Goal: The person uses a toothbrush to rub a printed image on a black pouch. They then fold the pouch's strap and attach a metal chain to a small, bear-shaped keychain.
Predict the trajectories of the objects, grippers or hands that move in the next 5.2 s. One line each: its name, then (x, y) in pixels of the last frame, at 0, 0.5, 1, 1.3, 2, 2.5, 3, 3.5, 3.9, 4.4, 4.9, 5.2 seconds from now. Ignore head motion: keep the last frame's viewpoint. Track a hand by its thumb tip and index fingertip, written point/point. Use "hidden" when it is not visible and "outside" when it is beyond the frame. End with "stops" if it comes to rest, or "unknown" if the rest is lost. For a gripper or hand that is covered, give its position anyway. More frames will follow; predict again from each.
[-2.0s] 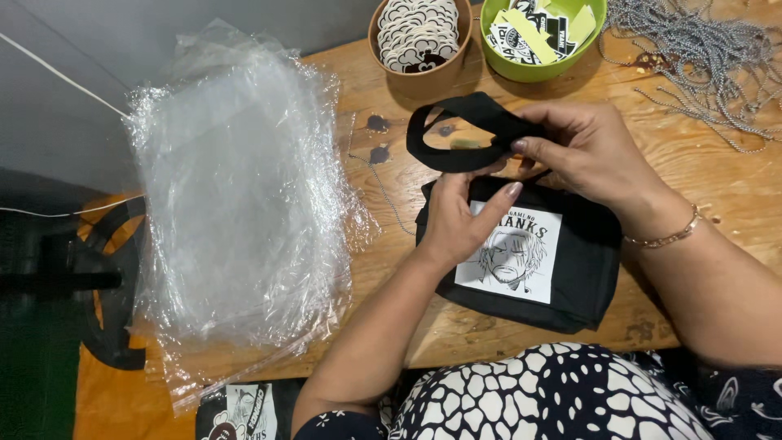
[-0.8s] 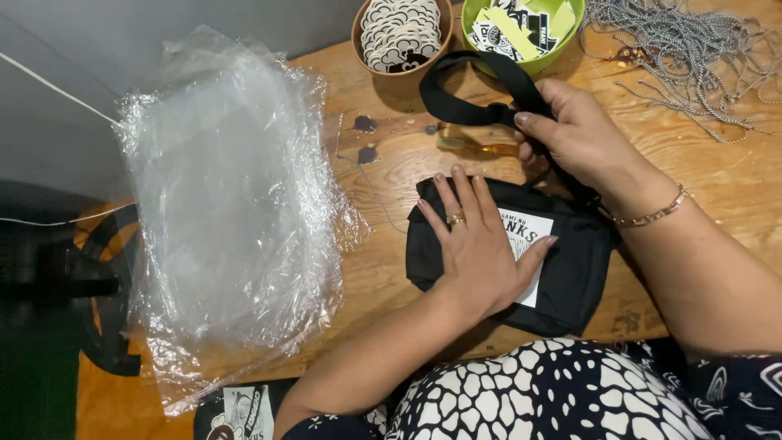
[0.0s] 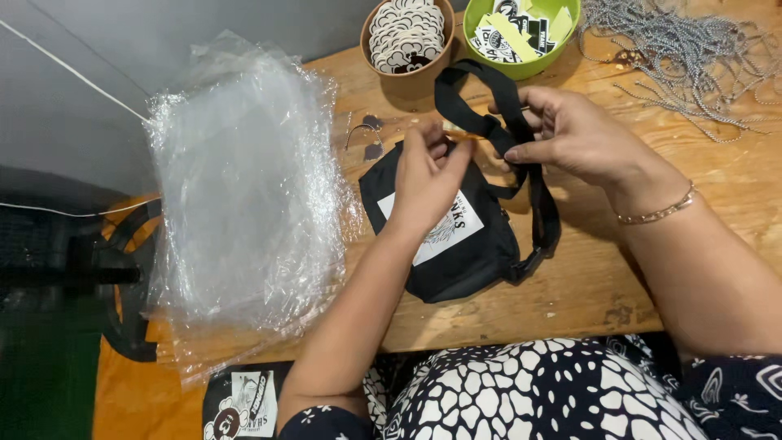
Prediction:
black pouch with white printed picture and strap: (445, 225) (442, 215) (439, 213) (437, 212) (438, 213) (437, 212) (434, 213) (433, 212) (433, 213) (447, 216) (456, 215) (467, 215)
left hand: (469, 139)/(439, 126) (468, 118)/(466, 127) (502, 147)/(493, 128) (508, 147)/(500, 139) (530, 161)/(526, 130) (546, 179)/(534, 148) (477, 132)/(485, 135) (456, 118)/(477, 129) (455, 113)/(468, 121) (433, 105)/(478, 128) (486, 175)/(479, 171) (483, 187)/(488, 174)
right hand: (504, 161)/(484, 113) (523, 135)/(503, 106) (530, 117)/(515, 107) (500, 121)/(493, 111) (520, 108)/(502, 98) (519, 99)/(534, 116) (490, 141)/(503, 164) (486, 191)/(519, 195) (486, 182)/(523, 177) (511, 175)/(522, 183) (534, 143)/(527, 136) (512, 145)/(504, 137)

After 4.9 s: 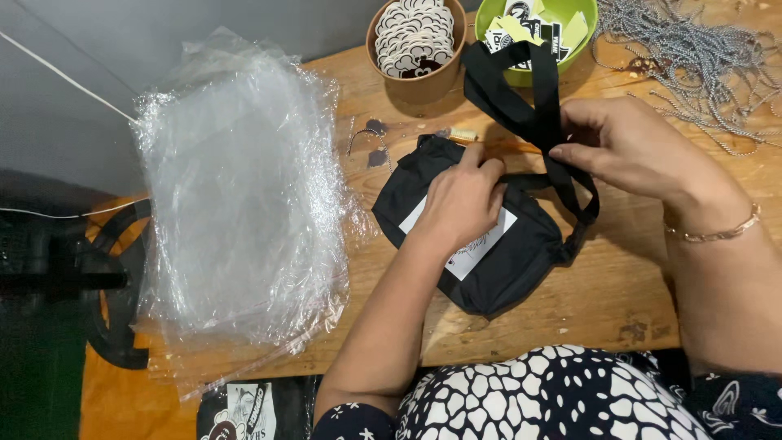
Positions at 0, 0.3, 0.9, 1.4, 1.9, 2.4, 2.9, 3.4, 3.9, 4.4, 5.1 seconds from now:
black pouch with white printed picture and strap: (468, 227) (480, 227) (483, 216) (479, 216) (476, 217) (474, 216) (480, 217) (480, 217) (478, 216) stops
left hand: (500, 186)/(492, 181) (499, 200)/(503, 186) (526, 200)/(518, 192) (511, 175)/(492, 150) (488, 165)/(471, 134) (486, 158)/(465, 121) (510, 166)/(472, 120) (513, 163)/(476, 122) (515, 164)/(473, 117) (519, 167)/(457, 117) (514, 174)/(460, 118)
right hand: (554, 154)/(546, 147) (528, 155)/(520, 146) (535, 198)/(545, 194) (524, 177)/(509, 189) (508, 178)/(483, 180) (498, 150)/(497, 170) (522, 164)/(506, 130) (509, 183)/(516, 176) (504, 172)/(488, 179) (481, 157)/(460, 145) (477, 177)/(471, 158)

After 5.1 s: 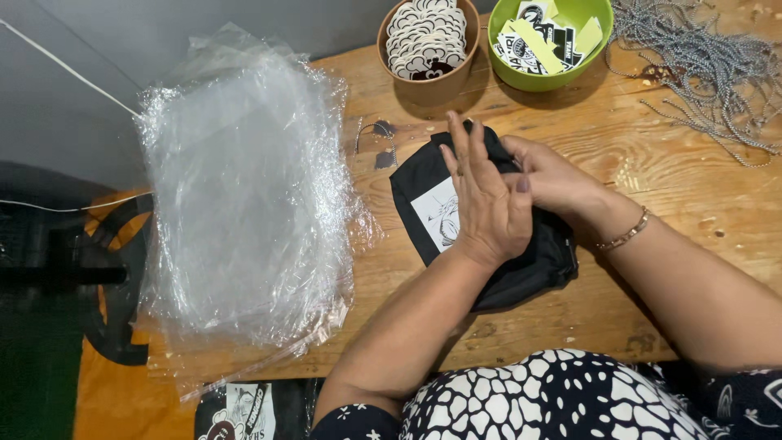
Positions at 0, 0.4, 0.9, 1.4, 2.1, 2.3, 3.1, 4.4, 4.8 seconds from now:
black pouch with white printed picture and strap: (483, 219) (482, 219) (478, 219) (487, 233) (505, 241) (507, 230) (511, 225) (518, 219) (514, 214)
orange toothbrush: hidden hidden hidden (527, 146) (527, 146) (540, 141) (519, 131) stops
left hand: (528, 180)/(475, 121) (545, 180)/(495, 130) (551, 175)/(490, 131) (492, 169)/(480, 159) (495, 165)/(480, 168) (490, 158)/(474, 164) (482, 158)/(465, 165) (468, 152)/(457, 156) (460, 153)/(454, 153)
right hand: (487, 181)/(482, 162) (489, 189)/(467, 148) (491, 165)/(487, 139) (518, 201)/(517, 179) (528, 204)/(536, 182) (554, 146)/(554, 133) (503, 154)/(523, 158) (475, 188)/(484, 165) (466, 232)/(477, 181)

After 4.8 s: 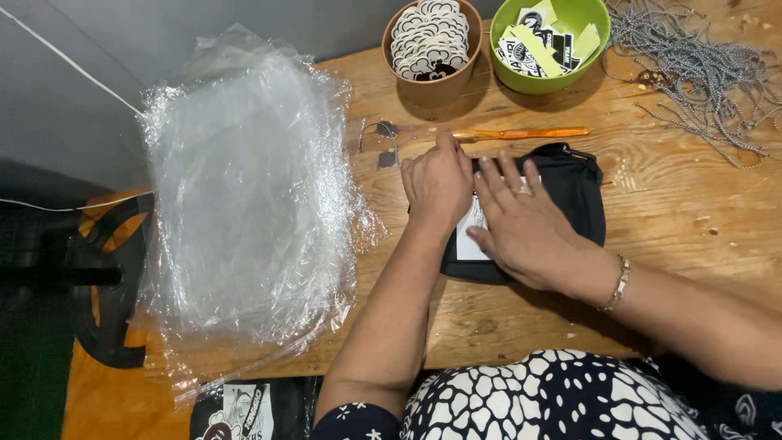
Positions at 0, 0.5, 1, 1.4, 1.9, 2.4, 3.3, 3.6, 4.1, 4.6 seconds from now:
black pouch with white printed picture and strap: (514, 214) (511, 214) (508, 216) (506, 214) (504, 212) (503, 211) (504, 221) (505, 221) (509, 217) (550, 214)
orange toothbrush: (518, 133) (518, 133) (518, 133) (518, 133) (518, 133) (518, 133) (494, 139) (522, 113) (592, 115) (656, 122)
left hand: (461, 154)/(456, 154) (495, 146)/(480, 136) (520, 175)/(493, 156) (510, 174)/(488, 157) (489, 169)/(478, 162) (484, 163)/(478, 159) (495, 173)/(478, 166) (496, 173)/(477, 167) (496, 170)/(478, 166) (551, 163)/(535, 155)
right hand: (468, 230)/(479, 181) (461, 248)/(476, 202) (496, 249)/(511, 187) (516, 237)/(534, 181) (517, 234)/(527, 180) (517, 234)/(526, 181) (501, 145)/(508, 138) (534, 131)/(531, 130) (605, 136)/(581, 136) (638, 158)/(632, 150)

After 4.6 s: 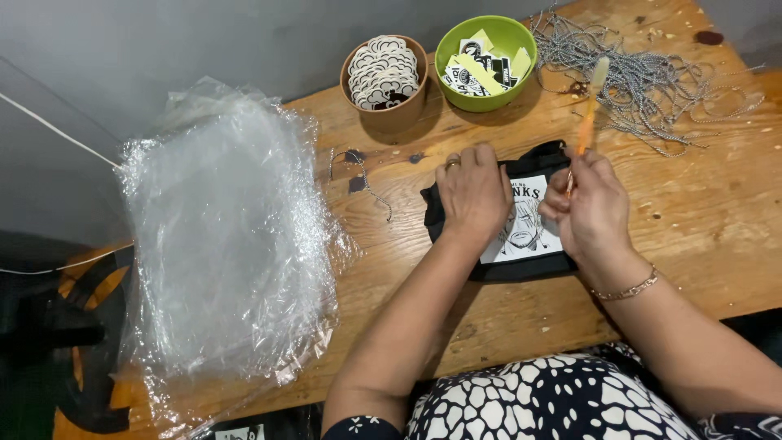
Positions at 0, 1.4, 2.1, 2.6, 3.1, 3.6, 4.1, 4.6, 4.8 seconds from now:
black pouch with white printed picture and strap: (511, 218) (500, 222) (482, 241) (477, 251) (478, 257) (477, 256) (474, 246) (471, 243) (466, 231)
orange toothbrush: (586, 126) (591, 87) (569, 128) (537, 140) (544, 180) (522, 173) (534, 185) (544, 160) (482, 206)
pile of silver ball chains: (621, 79) (578, 93) (548, 114) (547, 117) (510, 145) (494, 130) (493, 126) stops
left hand: (504, 171)/(488, 166) (478, 175)/(468, 174) (469, 191)/(460, 185) (463, 206)/(454, 201) (464, 210)/(455, 208) (464, 210)/(453, 207) (458, 200)/(443, 200) (451, 197)/(441, 195) (439, 186)/(431, 177)
right hand: (577, 158)/(572, 152) (587, 122)/(579, 116) (573, 160)/(575, 163) (547, 168)/(535, 159) (590, 210)/(566, 201) (563, 195)/(546, 190) (575, 208)/(571, 202) (595, 195)/(586, 175) (526, 233)/(523, 227)

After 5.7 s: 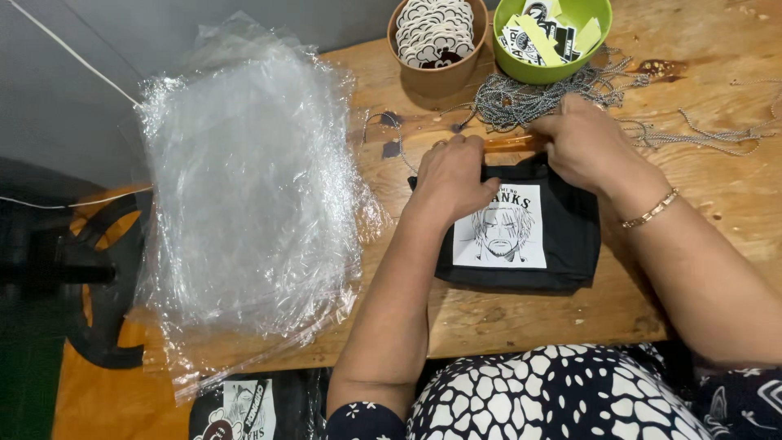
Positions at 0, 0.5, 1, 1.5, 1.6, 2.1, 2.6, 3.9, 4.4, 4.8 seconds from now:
left hand: (494, 180)/(476, 163) (492, 171)/(478, 161) (489, 180)/(478, 162) (484, 181)/(473, 168) (485, 181)/(472, 168) (489, 177)/(475, 170) (493, 181)/(473, 171) (464, 173)/(462, 178) (455, 182)/(449, 178) (473, 178)/(462, 177)
right hand: (555, 140)/(531, 129) (474, 228)/(491, 174) (490, 235)/(504, 178) (524, 164)/(521, 143) (519, 167)/(519, 147) (528, 170)/(526, 151) (521, 179)/(519, 170) (490, 227)/(484, 173) (533, 170)/(539, 138) (533, 167)/(535, 141)

